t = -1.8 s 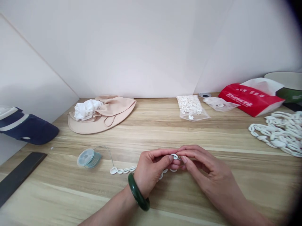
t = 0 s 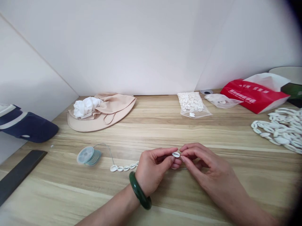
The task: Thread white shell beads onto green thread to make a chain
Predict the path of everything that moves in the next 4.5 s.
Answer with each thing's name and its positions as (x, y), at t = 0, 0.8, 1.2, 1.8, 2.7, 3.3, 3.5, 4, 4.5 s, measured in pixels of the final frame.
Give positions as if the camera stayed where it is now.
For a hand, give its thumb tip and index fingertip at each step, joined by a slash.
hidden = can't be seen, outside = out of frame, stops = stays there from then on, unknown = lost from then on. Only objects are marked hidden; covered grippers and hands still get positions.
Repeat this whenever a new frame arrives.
white shell chain on green thread: (134, 166) (138, 163) (161, 172) (135, 167) (143, 176) stops
single white cowrie shell bead: (176, 154) (176, 157) (179, 155) (182, 158) (187, 161) stops
left hand: (181, 157)/(181, 150) (176, 157)/(184, 152) (171, 151)/(174, 153) (178, 160)/(182, 160) (109, 162)/(112, 166) (110, 167)/(113, 171) (109, 173)/(111, 177) (107, 164)/(110, 166) (108, 171)/(113, 169)
right hand: (185, 157)/(182, 161) (181, 159)/(180, 160) (179, 156)/(180, 160) (178, 160)/(177, 163) (190, 146)/(189, 153) (189, 147)/(189, 155) (190, 147)/(190, 154) (191, 148)/(190, 155) (191, 147)/(190, 152)

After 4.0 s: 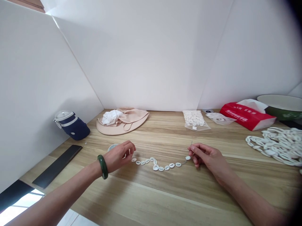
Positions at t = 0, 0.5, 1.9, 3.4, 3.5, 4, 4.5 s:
white shell chain on green thread: (156, 166) (156, 166) (146, 153) (209, 148) (210, 147) (188, 147) (183, 148)
left hand: (131, 154)/(133, 156) (131, 160)/(133, 160) (138, 131)/(138, 132) (121, 144)/(121, 136) (118, 143)/(121, 137) (160, 144)/(165, 142) (182, 127)/(185, 130)
right hand: (190, 146)/(190, 154) (190, 146)/(190, 152) (141, 143)/(140, 148) (210, 122)/(210, 124) (212, 122)/(212, 123) (193, 130)/(189, 135) (194, 134)/(191, 139)

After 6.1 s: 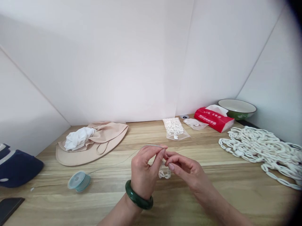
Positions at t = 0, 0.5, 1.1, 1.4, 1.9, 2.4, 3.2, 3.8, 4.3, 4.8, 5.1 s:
white shell chain on green thread: (165, 173) (171, 181) (172, 176) (167, 165) (161, 172) (163, 167) (167, 167) (169, 171) (166, 178) (166, 185) (159, 184)
left hand: (163, 153)/(169, 155) (160, 148)/(164, 152) (170, 156)/(170, 157) (160, 146)/(160, 149) (157, 147)/(157, 149) (157, 144)/(158, 146) (168, 154)/(170, 157) (164, 153)/(168, 155) (166, 163)/(169, 165) (163, 169)/(164, 170) (155, 164)/(154, 168)
right hand: (170, 165)/(167, 168) (168, 165)/(164, 167) (173, 157)/(167, 158) (176, 153)/(174, 154) (174, 156)/(171, 157) (175, 155)/(172, 155) (170, 163)/(168, 164) (172, 158)/(168, 161) (169, 164)/(167, 164) (167, 166)/(165, 167) (168, 163)/(167, 163)

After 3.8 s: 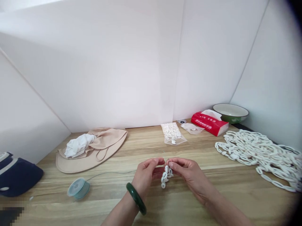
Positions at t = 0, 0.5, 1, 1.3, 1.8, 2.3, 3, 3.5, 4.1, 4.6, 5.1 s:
white shell chain on green thread: (166, 176) (163, 183) (163, 189) (156, 189) (151, 191) (156, 193) (154, 192) (156, 189) (158, 188) (158, 182) (165, 188)
left hand: (161, 157)/(165, 159) (162, 168)/(166, 170) (160, 173)/(161, 175) (152, 169)/(152, 172) (149, 168)/(148, 171) (160, 175)/(159, 181) (160, 175)/(161, 181) (162, 174)/(162, 184) (159, 174)/(159, 182) (162, 178)/(163, 175) (158, 180)/(166, 171)
right hand: (169, 163)/(165, 165) (165, 168)/(164, 168) (163, 171)/(162, 172) (165, 167)/(164, 167) (163, 170)/(163, 172) (164, 180)/(160, 182) (163, 174)/(161, 178) (163, 177)/(161, 182) (163, 179)/(160, 180) (164, 174)/(166, 179) (165, 182)/(172, 186)

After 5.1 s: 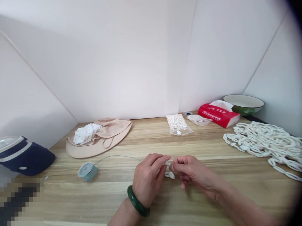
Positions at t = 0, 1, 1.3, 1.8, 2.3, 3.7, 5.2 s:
white shell chain on green thread: (170, 173) (172, 176) (170, 171) (171, 172) (174, 173) (175, 189) (181, 209)
left hand: (164, 165)/(172, 158) (167, 166)/(172, 166) (160, 162)/(165, 164) (166, 168)/(168, 173) (166, 160)/(167, 164) (168, 165)/(171, 166) (185, 186)/(179, 193)
right hand: (170, 168)/(177, 171) (172, 165)/(176, 169) (172, 160)/(174, 165) (170, 162)/(169, 167) (172, 159)/(171, 162) (168, 165)/(171, 169) (171, 171)/(165, 166)

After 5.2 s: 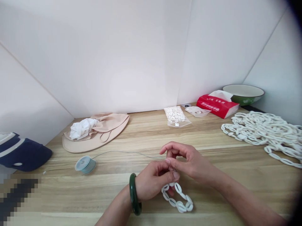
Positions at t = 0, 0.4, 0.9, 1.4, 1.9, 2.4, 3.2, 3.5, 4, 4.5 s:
white shell chain on green thread: (177, 197) (169, 178) (168, 176) (169, 173) (169, 172) (168, 173) (168, 171) (168, 171) (162, 173) (166, 174)
left hand: (182, 175)/(176, 182) (168, 157)/(167, 165) (164, 154)/(164, 164) (163, 153)/(164, 158) (165, 154)/(163, 159) (164, 155)/(166, 156) (163, 153)/(164, 156) (160, 151)/(160, 157) (160, 150)/(161, 160) (164, 154)/(163, 158)
right hand: (168, 162)/(162, 157) (172, 147)/(168, 151) (168, 156)/(166, 157) (168, 156)/(167, 159) (164, 159)/(163, 157) (165, 155)/(164, 158) (165, 154)/(168, 158) (163, 156)/(169, 160) (163, 161)/(168, 166) (169, 159)/(167, 161)

